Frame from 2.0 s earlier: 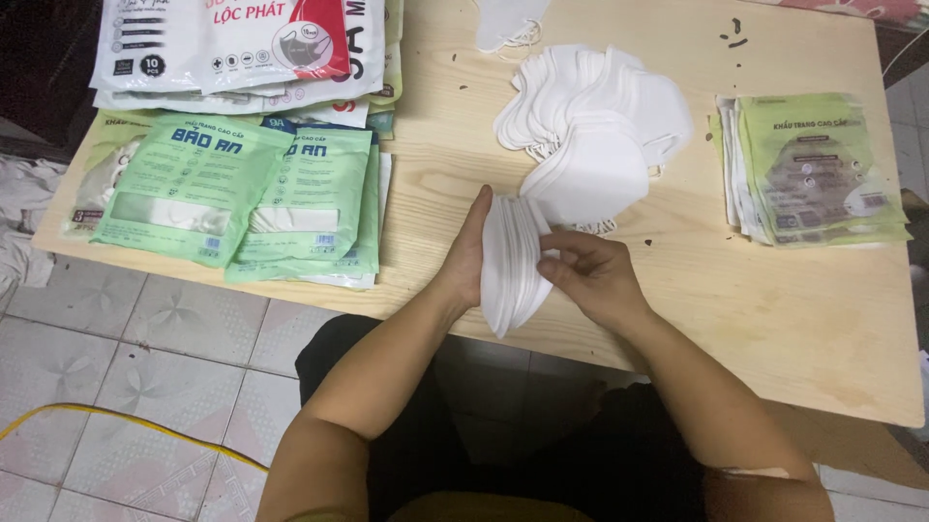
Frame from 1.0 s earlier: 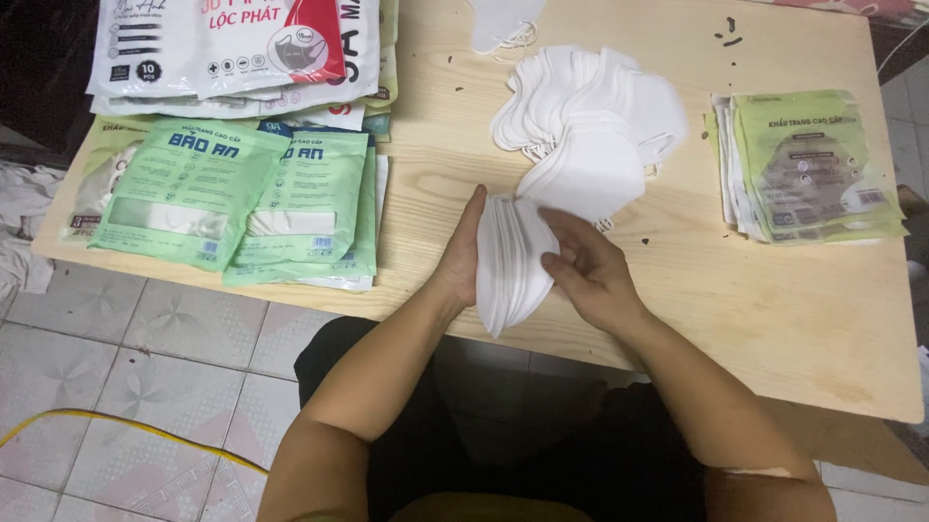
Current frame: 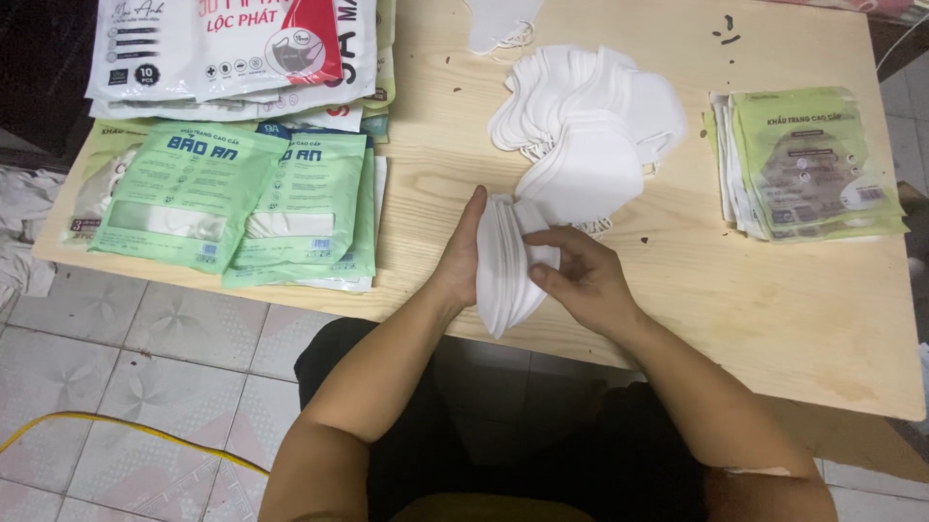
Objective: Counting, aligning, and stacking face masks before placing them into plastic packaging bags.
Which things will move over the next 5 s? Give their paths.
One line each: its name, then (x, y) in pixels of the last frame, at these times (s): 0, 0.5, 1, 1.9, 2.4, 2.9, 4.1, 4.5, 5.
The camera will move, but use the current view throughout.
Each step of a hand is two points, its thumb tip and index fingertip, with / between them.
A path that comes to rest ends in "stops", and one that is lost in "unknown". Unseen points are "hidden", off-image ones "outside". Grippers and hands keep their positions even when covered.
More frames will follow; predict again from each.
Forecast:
stack of white face masks: (511, 264) (512, 266) (514, 266) (514, 267) (513, 264) (514, 262) (523, 197) (550, 239) (415, 149)
white face mask: hidden hidden hidden hidden hidden hidden (538, 275) (538, 275) (532, 241)
left hand: (493, 183)/(540, 201) (492, 184)/(536, 202) (494, 181)/(539, 202) (500, 186)/(540, 206) (493, 184)/(530, 205) (491, 190)/(519, 209) (526, 236)/(503, 205) (531, 251)/(529, 218) (450, 177)/(435, 147)
right hand: (532, 268)/(528, 238) (536, 264)/(528, 238) (542, 260)/(540, 218) (539, 261)/(528, 241) (542, 259)/(529, 236) (544, 260)/(540, 228) (568, 242)/(580, 206) (558, 249)/(564, 208) (552, 259)/(577, 209)

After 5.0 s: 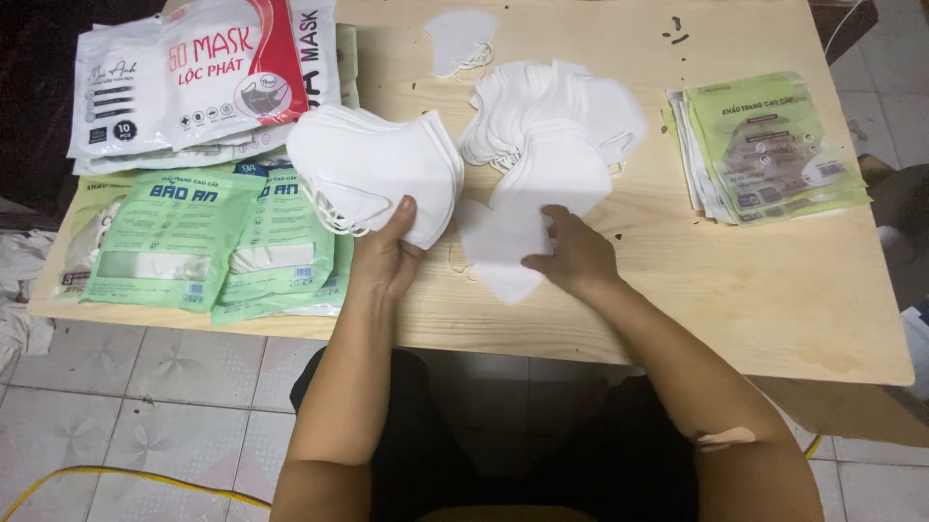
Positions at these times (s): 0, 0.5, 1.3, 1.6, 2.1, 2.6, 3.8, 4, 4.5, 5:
stack of white face masks: (380, 171) (402, 174) (491, 223) (426, 185) (392, 176) (490, 208) (645, 276) (628, 290) (599, 273) (570, 262)
light green plastic mask bag: (769, 145) (769, 145) (772, 144) (762, 142) (598, 297) (521, 298) (511, 249) (501, 249) (477, 228) (499, 247)
white face mask: (505, 246) (533, 194) (526, 234) (526, 234) (526, 234) hidden hidden hidden hidden hidden
left hand: (416, 194)/(401, 167) (426, 198)/(409, 173) (497, 255)/(493, 230) (448, 221)/(431, 191) (419, 206)/(402, 171) (505, 241)/(475, 230) (577, 293)/(569, 241) (549, 280)/(544, 238) (514, 256)/(511, 236) (536, 271)/(535, 247)
right hand: (528, 262)/(547, 211) (582, 191)/(586, 178) (723, 203)/(729, 188) (724, 191)/(725, 195) (562, 225)/(547, 209) (531, 259)/(515, 224) (678, 275)/(666, 250) (654, 284)/(650, 261) (620, 271)/(609, 241) (580, 260)/(579, 229)

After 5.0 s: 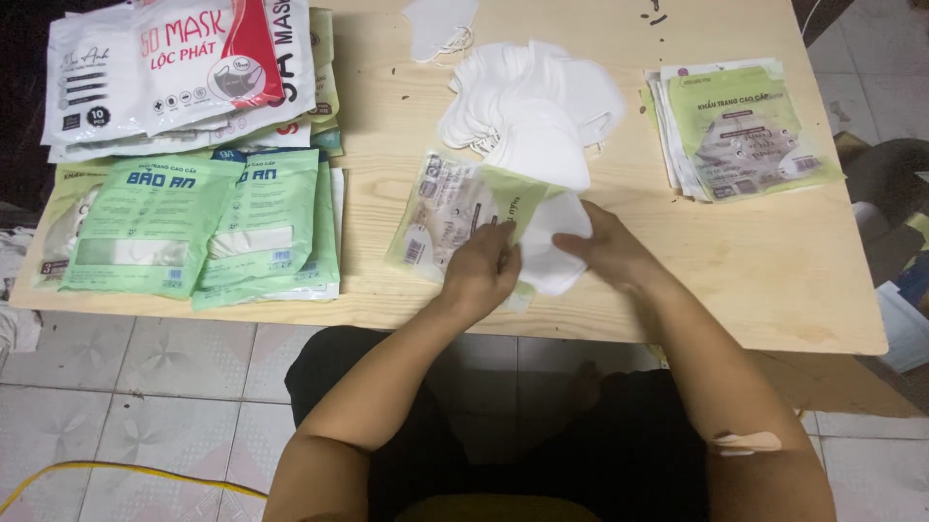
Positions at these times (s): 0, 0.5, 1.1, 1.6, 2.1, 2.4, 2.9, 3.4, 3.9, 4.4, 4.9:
stack of white face masks: (549, 241) (524, 254) hidden hidden hidden hidden hidden hidden hidden hidden hidden
light green plastic mask bag: (476, 226) (477, 227) (480, 233) (477, 235) (453, 244) (454, 234) (475, 231) (495, 223) (509, 220) (510, 222) (447, 169)
left hand: (514, 250)/(514, 227) (521, 253)/(521, 231) (545, 280)/(535, 245) (535, 278)/(525, 256) (517, 262)/(486, 194) (464, 225)/(436, 190) (456, 222)/(430, 175) (440, 213)/(410, 168) (476, 230)/(443, 168) (473, 228)/(437, 166) (456, 211)/(428, 185)
right hand: (557, 238)/(557, 209) (538, 258)/(545, 249) (562, 219)/(558, 214) (551, 210)/(555, 199) (530, 226)/(518, 218) (526, 260)/(532, 142) (536, 219)/(543, 163) (560, 196)/(578, 152) (582, 189)/(599, 153) (574, 192)/(591, 152) (552, 191)/(570, 151)

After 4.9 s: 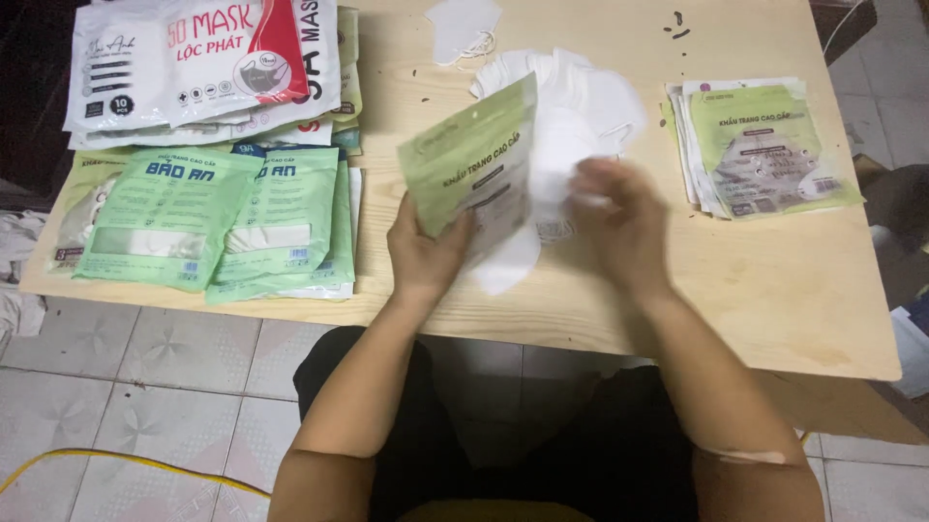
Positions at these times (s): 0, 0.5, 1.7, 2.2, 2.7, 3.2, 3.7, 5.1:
stack of white face masks: hidden (535, 232) (484, 216) (381, 205) (351, 204) (230, 231) stops
light green plastic mask bag: (476, 174) (539, 196) (491, 193) (386, 195) (354, 196) (241, 222) stops
white face mask: (508, 258) hidden hidden hidden hidden (497, 248) (487, 254) (505, 271)
left hand: (475, 216)/(448, 188) (533, 267)/(518, 212) (554, 312)/(532, 277) (637, 377)/(638, 364) (601, 355)/(609, 340) (448, 204)/(443, 186) (436, 225)/(436, 211) (479, 247)/(486, 247)
right hand: (573, 200)/(594, 162) (589, 192)/(591, 187) (532, 210)/(547, 209) (423, 199)/(428, 190) (420, 192)/(432, 207) (566, 203)/(568, 189) (521, 236)/(522, 220) (559, 197)/(573, 152)

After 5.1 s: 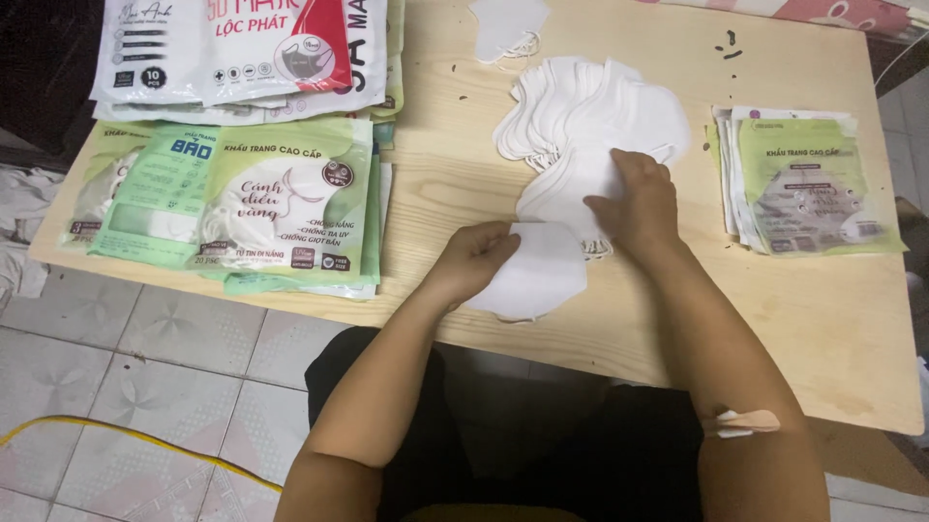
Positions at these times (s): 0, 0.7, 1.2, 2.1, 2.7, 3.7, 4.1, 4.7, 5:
white face mask: (531, 270) (529, 262) (512, 233) (502, 283) hidden hidden hidden hidden hidden
white face mask: (573, 188) (576, 197) (591, 201) (552, 272) (537, 279) (537, 281) (540, 287) (535, 271) (531, 269)
left hand: (512, 243)/(518, 243) (513, 232)/(522, 234) (486, 220)/(495, 213) (514, 237)/(527, 232) (525, 240)/(533, 239) (525, 245)/(538, 240) (537, 251)/(539, 242) (523, 239)/(524, 236) (520, 235)/(522, 233)
right hand: (596, 200)/(616, 154) (603, 200)/(604, 181) (639, 175)/(632, 162) (571, 241)/(567, 224) (546, 245)/(542, 227) (546, 251)/(543, 240) (543, 246)/(540, 236) (599, 193)/(609, 165) (592, 192)/(595, 177)

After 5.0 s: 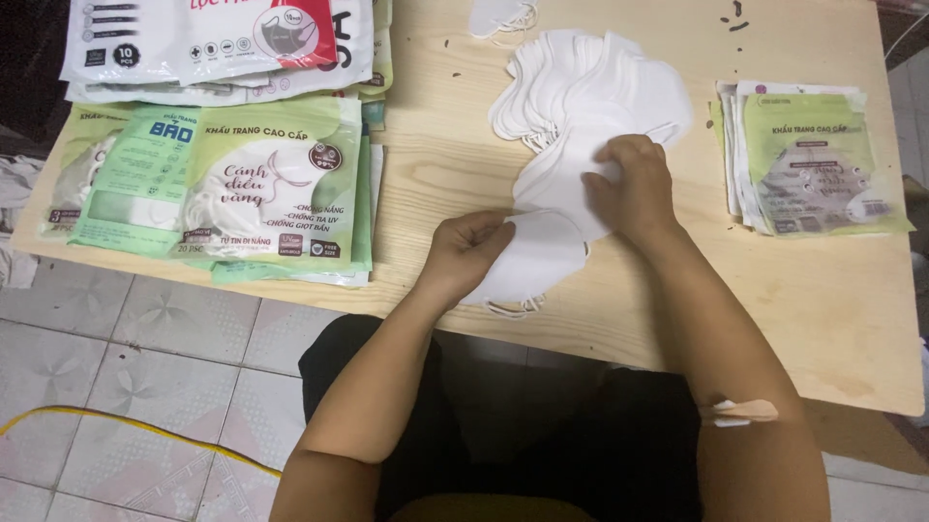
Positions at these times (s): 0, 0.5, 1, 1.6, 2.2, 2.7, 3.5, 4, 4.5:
white face mask: (573, 177) (590, 194) (584, 294) (541, 269) (530, 257) (527, 256) (493, 269) hidden hidden
white face mask: hidden hidden hidden hidden (573, 173) (570, 179) (554, 275) (534, 273) (528, 255)
right hand: (594, 176)/(597, 160) (618, 173)/(629, 159) (592, 238)/(585, 228) (549, 225)/(544, 219) (606, 166)/(619, 140) (597, 174)/(603, 172) (557, 227)/(555, 210) (539, 221)/(541, 214) (608, 157)/(615, 137)

